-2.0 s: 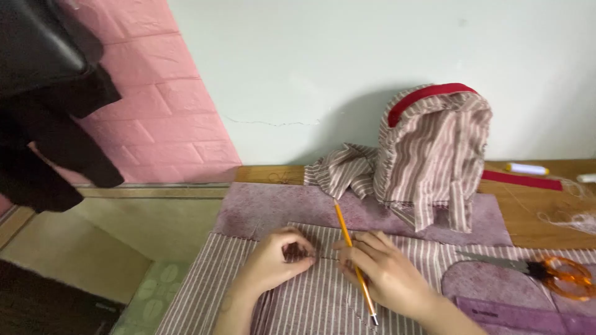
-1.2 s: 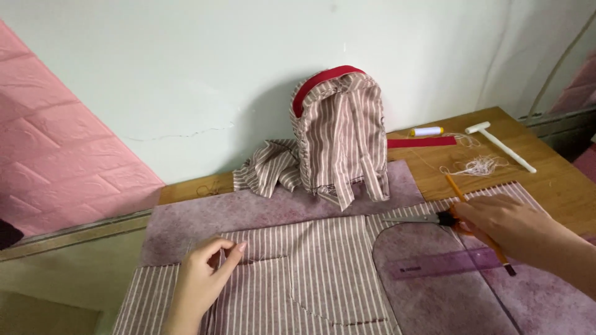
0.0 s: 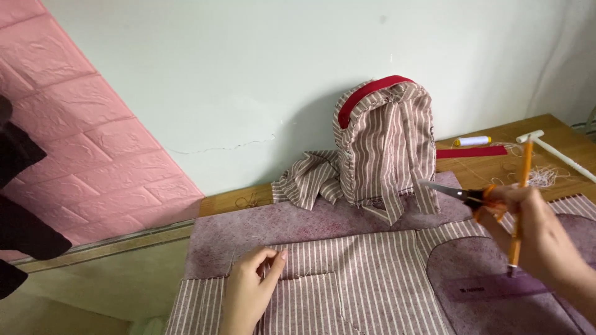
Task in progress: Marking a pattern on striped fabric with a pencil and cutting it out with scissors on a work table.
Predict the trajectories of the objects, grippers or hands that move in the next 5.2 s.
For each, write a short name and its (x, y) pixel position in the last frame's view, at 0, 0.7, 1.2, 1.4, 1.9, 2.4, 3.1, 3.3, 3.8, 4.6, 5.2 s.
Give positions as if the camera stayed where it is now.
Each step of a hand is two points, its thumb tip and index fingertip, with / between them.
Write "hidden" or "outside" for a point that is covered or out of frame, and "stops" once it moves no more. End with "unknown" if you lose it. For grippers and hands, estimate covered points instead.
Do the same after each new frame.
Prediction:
orange pencil: (521, 205) (483, 217) (488, 215) (488, 214) (480, 213) (479, 213) (484, 212) (484, 212) (486, 210) (489, 208) (496, 204)
orange-handled scissors: (466, 195) (454, 203) (477, 195) (475, 191) (453, 187) (454, 179) (449, 188) (449, 189) (446, 194) (447, 194) (452, 194)
left hand: (286, 257)/(283, 264) (281, 255)/(281, 260) (397, 186)/(375, 168) (409, 205)/(394, 186) (393, 208)/(391, 175) (391, 197)/(384, 178) (388, 200)/(377, 173) (388, 199)/(376, 174) (385, 200)/(370, 172) (387, 199)/(369, 172) (386, 198)/(378, 178)
right hand: (481, 225)/(503, 199) (451, 228)/(476, 226) (452, 224)/(485, 225) (454, 223)/(478, 221) (442, 231)/(461, 218) (445, 226)/(465, 219) (448, 228)/(470, 220) (447, 227)/(465, 216) (450, 228)/(475, 221) (456, 228)/(472, 218) (462, 224)/(485, 218)

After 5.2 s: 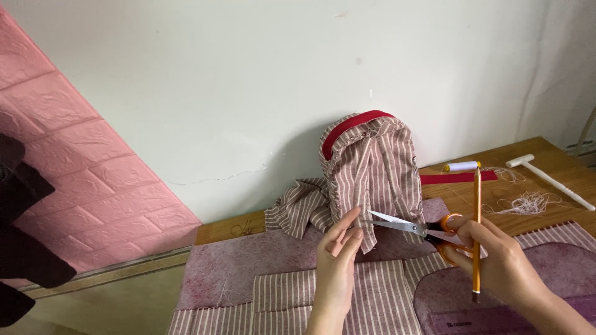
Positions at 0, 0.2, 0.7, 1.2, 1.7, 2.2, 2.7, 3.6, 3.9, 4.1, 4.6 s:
orange pencil: (477, 234) (477, 234) (483, 233) (482, 232) (485, 230) stops
left hand: (360, 233)/(357, 210) (361, 233)/(357, 210) (361, 233)/(357, 210) (364, 237)/(363, 217) (362, 236)/(362, 216) (364, 236)/(364, 216) (368, 235)/(370, 217) stops
right hand: (446, 255)/(467, 250) (448, 254)/(468, 250) (452, 251)/(469, 246) stops

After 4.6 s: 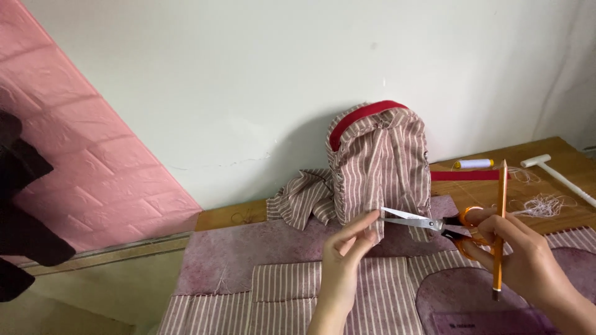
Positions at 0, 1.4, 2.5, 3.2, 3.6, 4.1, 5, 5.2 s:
orange-handled scissors: (437, 225) (435, 223) (434, 223) (435, 222) (436, 224) (444, 214) (444, 214) (437, 218)
left hand: (376, 232)/(378, 213) (376, 234)/(375, 206) (380, 239)/(374, 205) (379, 235)/(383, 213) (377, 236)/(377, 209) (372, 230)/(365, 202) (375, 234)/(372, 217) (374, 233)/(372, 207)

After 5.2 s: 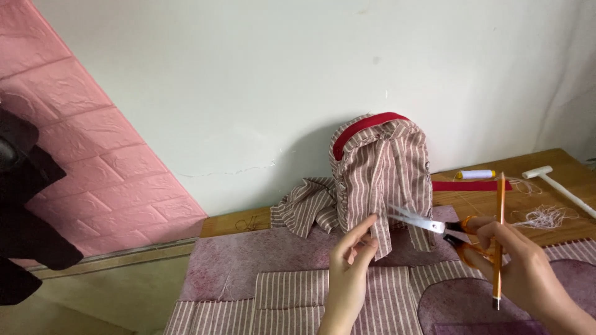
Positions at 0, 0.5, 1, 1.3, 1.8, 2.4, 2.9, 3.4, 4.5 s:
orange pencil: (499, 241) (496, 242) (495, 243) (495, 244) (494, 247) (513, 240) (490, 219) (481, 222) (478, 225)
orange-handled scissors: (440, 227) (436, 227) (433, 228) (433, 235) (435, 246) (448, 235) (429, 223) (427, 233) (431, 242)
left hand: (376, 240)/(375, 214) (375, 239)/(367, 211) (366, 239)/(347, 203) (369, 238)/(337, 201) (370, 245)/(334, 201) (361, 239)/(346, 211) (357, 234)/(341, 209) (350, 231)/(333, 209) (353, 232)/(358, 223)
right hand: (467, 257)/(484, 250) (461, 262)/(479, 255) (458, 263)/(481, 256) (460, 264)/(483, 259) (464, 269)/(486, 262) (473, 249)/(498, 253) (449, 236)/(470, 237) (448, 240)/(469, 244) (454, 237)/(461, 242)

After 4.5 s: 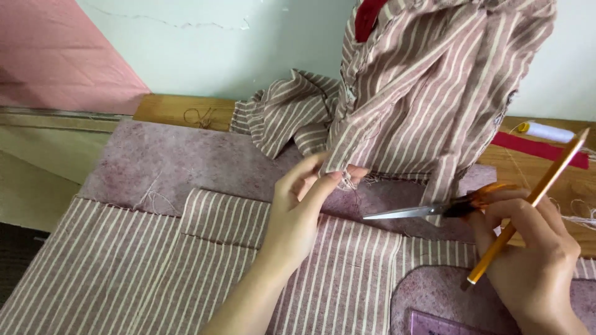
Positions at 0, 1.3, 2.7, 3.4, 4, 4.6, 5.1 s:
orange pencil: (526, 208) (517, 212) (488, 217) (512, 208) (511, 207) (562, 212) (568, 216)
orange-handled scissors: (441, 208) (442, 199) (421, 211) (448, 191) (452, 186) (492, 182) (507, 177)
left hand: (340, 173)/(352, 160) (349, 177)/(333, 150) (349, 175)/(353, 156) (344, 178)/(340, 155) (342, 177)/(338, 153) (341, 178)/(328, 152) (357, 194)/(359, 173)
right hand: (478, 212)/(488, 223) (471, 218)/(487, 226) (465, 222)/(470, 234) (477, 220)/(493, 224) (481, 222)/(493, 222) (506, 211)/(528, 214) (499, 207)/(536, 201)

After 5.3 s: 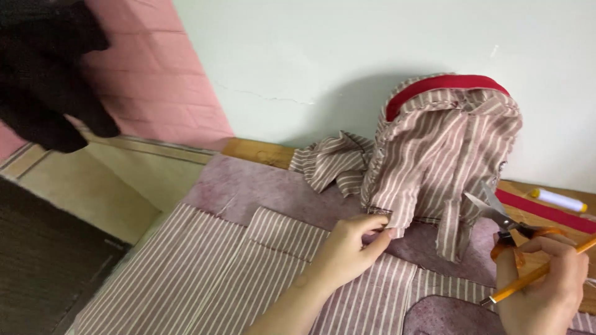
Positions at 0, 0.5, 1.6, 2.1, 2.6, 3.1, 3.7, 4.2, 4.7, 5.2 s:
orange pencil: (544, 270) (548, 254) (533, 249) (530, 251) (527, 251) (512, 259) (515, 258) (521, 252) (529, 250) (526, 247)
orange-handled scissors: (505, 222) (491, 221) (481, 213) (477, 214) (480, 212) (478, 209) (481, 210) (479, 209) (482, 212) (476, 210)
left hand: (392, 236)/(394, 217) (398, 240)/(397, 235) (365, 216)/(358, 184) (277, 197)/(266, 167) (279, 196)/(269, 176) (225, 165)/(224, 170) (227, 209)/(227, 213) (222, 178)/(222, 183) (235, 207)/(230, 205) (200, 173)/(192, 182)
right hand: (506, 252)/(529, 247) (500, 252)/(513, 245) (482, 248)/(506, 247) (478, 250)/(501, 245) (479, 249)/(501, 244) (473, 244)/(495, 245) (476, 246)/(496, 244) (478, 246)/(494, 246) (481, 249)/(497, 247) (477, 245)/(495, 244)

